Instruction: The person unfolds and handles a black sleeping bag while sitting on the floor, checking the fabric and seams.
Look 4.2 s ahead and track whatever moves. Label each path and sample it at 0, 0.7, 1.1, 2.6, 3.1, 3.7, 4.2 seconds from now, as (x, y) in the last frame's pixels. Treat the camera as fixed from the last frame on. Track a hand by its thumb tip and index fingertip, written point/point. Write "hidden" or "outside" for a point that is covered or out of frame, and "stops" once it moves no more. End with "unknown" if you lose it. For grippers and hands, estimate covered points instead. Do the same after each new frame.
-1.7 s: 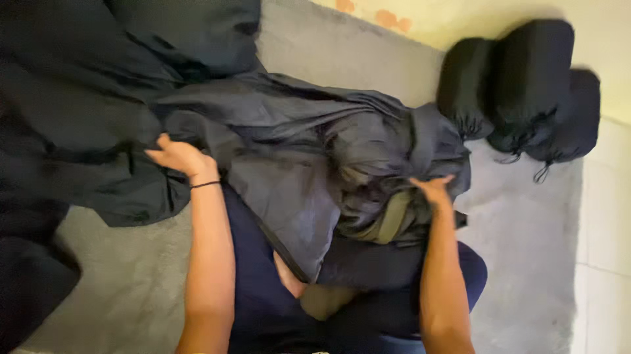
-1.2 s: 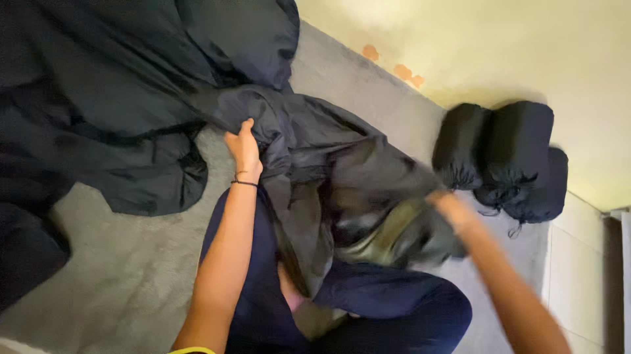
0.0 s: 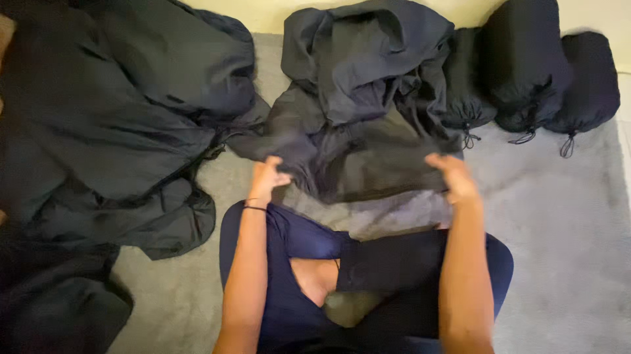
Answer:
black sleeping bag with olive lining: (365, 108) (374, 119) (384, 130) (371, 125) (369, 125) stops
left hand: (281, 161)/(282, 167) (277, 162)/(283, 167) (333, 177)/(331, 195) (278, 156)/(277, 163) (287, 156)/(285, 164) (346, 176)/(348, 186) (353, 192)/(349, 184)
right hand: (428, 158)/(436, 160) (490, 173)/(515, 166) (344, 199)/(348, 197) (392, 184)/(385, 187) (391, 182)/(385, 185) (355, 196)/(354, 199) (362, 196)/(361, 200)

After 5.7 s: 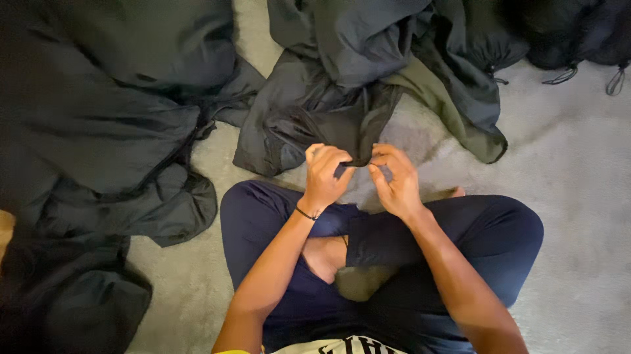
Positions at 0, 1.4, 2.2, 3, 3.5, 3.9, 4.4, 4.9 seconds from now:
black sleeping bag with olive lining: (365, 79) (363, 143) (368, 129) (353, 118) (345, 101) (346, 105) (364, 111) (368, 104)
left hand: (356, 166)/(352, 165) (433, 216)/(430, 174) unknown
right hand: (371, 169)/(373, 170) (392, 194)/(399, 193) (420, 141)/(458, 116) (410, 153)/(401, 122) (373, 177)/(369, 161) (370, 164)/(368, 158) (479, 123)/(517, 106) (384, 176)/(402, 193)

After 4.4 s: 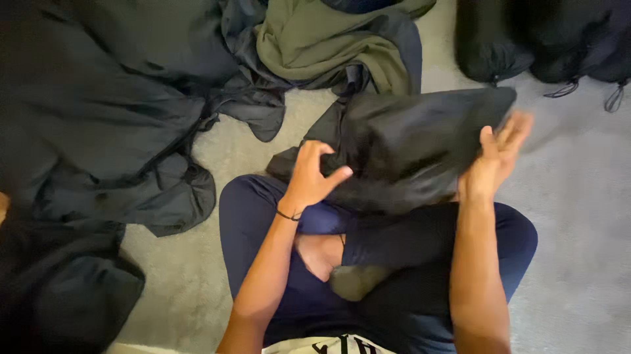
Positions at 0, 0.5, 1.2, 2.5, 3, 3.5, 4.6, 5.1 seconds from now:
black sleeping bag with olive lining: (370, 113) (374, 107) (376, 99) (376, 99) (375, 101) (380, 110) stops
left hand: (350, 176)/(335, 162) (353, 174)/(348, 172) (387, 218)/(370, 215) (330, 157)/(336, 173) (327, 150)/(331, 164) (337, 156)/(340, 168) (331, 150)/(329, 157) (345, 169)/(338, 183)
right hand: (482, 131)/(519, 117) (385, 178)/(401, 196) (417, 146)/(448, 113) (378, 186)/(375, 202) (347, 210)/(352, 224) (354, 209)/(356, 212) (361, 196)/(363, 208) (342, 219)/(350, 230)

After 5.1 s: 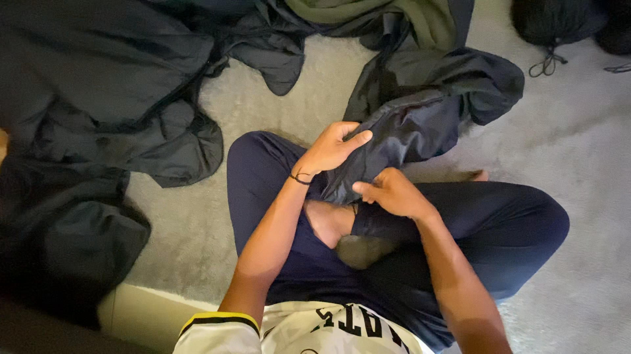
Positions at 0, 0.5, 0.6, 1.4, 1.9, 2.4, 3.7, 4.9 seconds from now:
left hand: (369, 137)/(359, 151) (355, 117)/(351, 127) (359, 120)/(355, 128) (367, 141)/(362, 146) (353, 122)/(351, 134) (336, 110)/(334, 120) (358, 113)/(345, 108) (387, 154)/(386, 130)
right hand: (359, 191)/(367, 203) (377, 177)/(388, 201) (371, 179)/(376, 201) (358, 190)/(366, 210) (390, 157)/(405, 181) (384, 171)/(398, 188) (394, 167)/(410, 176) (394, 158)/(406, 173)

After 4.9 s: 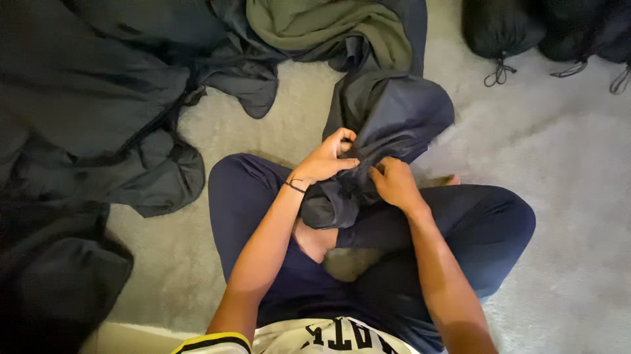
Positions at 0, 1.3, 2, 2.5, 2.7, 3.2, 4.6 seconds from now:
black sleeping bag with olive lining: (375, 98) (372, 99) (369, 100) (365, 103) stops
left hand: (362, 166)/(359, 143) (366, 139)/(361, 122) (338, 126)/(329, 131) (332, 124)/(330, 131) (336, 142)/(327, 148) (352, 154)/(350, 149) (350, 154)/(351, 156)
right hand: (370, 169)/(383, 182) (365, 173)/(378, 154) (416, 140)/(407, 138) (401, 147)/(394, 152) (389, 155)/(380, 156) (395, 155)/(388, 159) (373, 172)/(373, 176)

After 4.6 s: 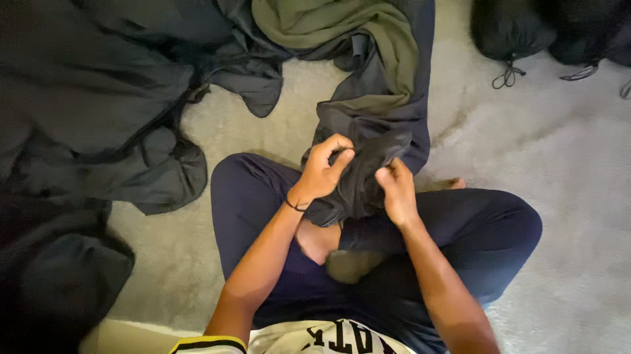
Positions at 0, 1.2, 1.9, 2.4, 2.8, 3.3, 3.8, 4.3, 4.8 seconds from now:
black sleeping bag with olive lining: (370, 103) (372, 104) (388, 105) (389, 111) (397, 113) (381, 120) (372, 128) (385, 140) (383, 142)
left hand: (355, 155)/(356, 157) (355, 164)/(343, 163) (366, 218)/(356, 220) (345, 229)/(337, 225) (358, 279)/(350, 282) (379, 252)/(351, 249) (384, 298)/(366, 291) (386, 261)/(366, 249) (404, 230)/(390, 212)
right hand: (378, 173)/(378, 177) (375, 183)/(390, 177) (373, 193)/(370, 197) (358, 206)/(354, 211) (367, 195)/(364, 198) (378, 190)/(377, 197) (429, 164)/(425, 167) (422, 172)/(421, 179) (402, 189)/(406, 195)

